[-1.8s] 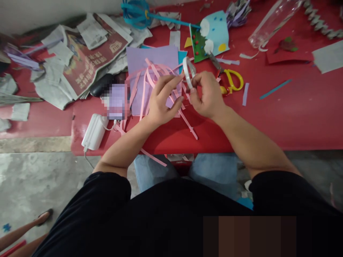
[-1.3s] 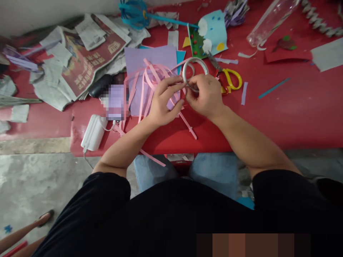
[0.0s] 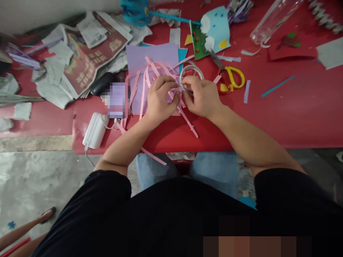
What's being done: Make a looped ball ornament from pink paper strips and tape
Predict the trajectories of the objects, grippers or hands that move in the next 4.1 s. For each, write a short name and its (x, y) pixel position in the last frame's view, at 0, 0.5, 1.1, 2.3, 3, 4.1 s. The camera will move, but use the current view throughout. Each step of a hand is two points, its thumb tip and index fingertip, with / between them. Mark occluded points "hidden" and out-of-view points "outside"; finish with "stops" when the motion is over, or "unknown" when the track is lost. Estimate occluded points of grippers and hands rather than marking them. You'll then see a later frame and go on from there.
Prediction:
white tape roll: (192, 76) (193, 76) (195, 78) (209, 71) stops
left hand: (179, 93)/(179, 86) (181, 94)/(180, 91) (182, 91)/(180, 91) (175, 89)/(188, 82) (177, 93)/(191, 81) (178, 94)/(193, 78)
right hand: (181, 95)/(181, 81) (185, 92)/(182, 84) (184, 96)/(182, 93) (188, 89)/(192, 87) (192, 87)/(194, 85) (197, 84)/(196, 83)

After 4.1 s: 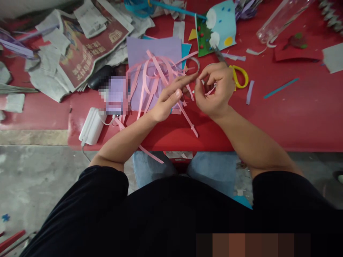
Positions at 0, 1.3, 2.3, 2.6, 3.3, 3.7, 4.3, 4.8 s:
left hand: (180, 91)/(196, 75) (184, 97)/(197, 74) (172, 82)/(194, 84) (166, 75)/(195, 78) (175, 93)/(196, 77) (177, 96)/(197, 78) (177, 103)/(197, 79) (178, 102)/(198, 79)
right hand: (200, 81)/(199, 80) (201, 80)/(213, 65) (198, 81)/(195, 82) (201, 84)/(202, 74) (199, 84)/(204, 86) (197, 84)/(204, 88) (197, 85)/(201, 89) (196, 88)/(205, 92)

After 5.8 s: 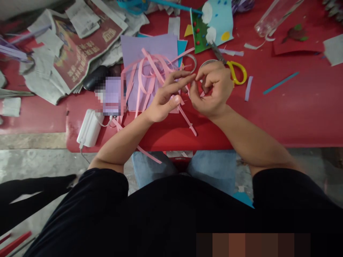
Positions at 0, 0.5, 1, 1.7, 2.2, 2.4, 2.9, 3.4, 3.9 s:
left hand: (173, 102)/(193, 77) (173, 99)/(193, 75) (171, 99)/(193, 76) (175, 108)/(194, 77) (173, 102)/(194, 76) (171, 101)/(194, 76) (176, 98)/(195, 77) (175, 103)/(194, 78) (164, 88)/(193, 76)
right hand: (187, 84)/(197, 87) (191, 84)/(202, 88) (193, 83)/(201, 88) (197, 81)/(196, 84) (196, 81)/(194, 83) (194, 81)/(194, 84) (193, 81)/(196, 85) (191, 82)/(196, 86) (198, 77)/(198, 83)

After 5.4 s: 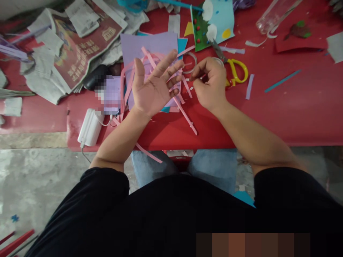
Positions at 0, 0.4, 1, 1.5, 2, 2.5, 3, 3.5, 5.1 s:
pink paper strip ornament: (154, 66) (158, 73) (165, 43) (156, 39) (149, 39) (149, 44) (146, 43) (149, 42) (165, 67)
left hand: (133, 60)/(177, 52) (109, 43)/(119, 29) (151, 59)/(133, 39) (162, 67)/(140, 49) (165, 70)/(145, 51) (155, 74)/(132, 50) (160, 74)/(143, 55) (162, 77)/(147, 56) (165, 68)/(150, 42)
right hand: (191, 75)/(193, 77) (174, 100)/(180, 94) (182, 88)/(185, 88) (179, 90)/(184, 90) (177, 90)/(184, 91) (177, 95)/(180, 93) (177, 96)/(180, 94) (176, 96)/(180, 94) (183, 78)/(187, 77)

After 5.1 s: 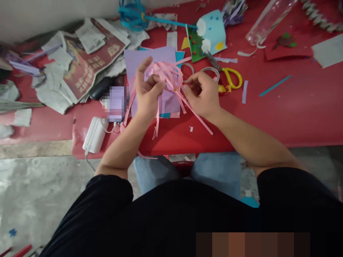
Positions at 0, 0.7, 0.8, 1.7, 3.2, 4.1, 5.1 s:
pink paper strip ornament: (167, 79) (175, 79) stops
left hand: (166, 77)/(152, 56) (181, 101)/(186, 81) (181, 103)/(186, 81) (174, 89)/(164, 65) (177, 95)/(171, 73) (177, 99)/(174, 77) (176, 93)/(168, 78)
right hand: (182, 86)/(186, 85) (189, 84)/(184, 82) (190, 85)/(185, 84) (179, 92)/(183, 94) (177, 90)/(182, 93) (176, 89)/(182, 93) (176, 90)/(179, 91)

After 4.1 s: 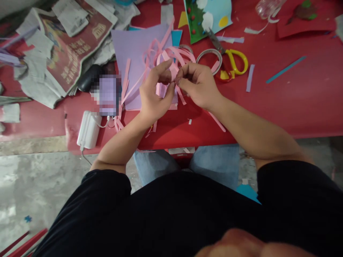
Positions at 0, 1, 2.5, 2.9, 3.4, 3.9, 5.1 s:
white tape roll: (209, 62) (209, 62) (209, 62) (209, 62) (209, 62) (225, 61) (218, 60)
scissors with yellow and red handles: (227, 57) (227, 57) (227, 57) (227, 57) (227, 57) (227, 57) (249, 34)
left hand: (172, 89)/(168, 62) (171, 81)/(162, 63) (165, 80)/(158, 65) (170, 83)/(166, 72) (158, 74)/(165, 63) (157, 64)/(157, 63) (156, 64)/(150, 68)
right hand: (171, 77)/(178, 82) (171, 77)/(175, 79) (171, 88)/(168, 78) (173, 93)/(166, 81) (171, 82)/(177, 85) (226, 71)/(230, 52) (242, 50)/(259, 15)

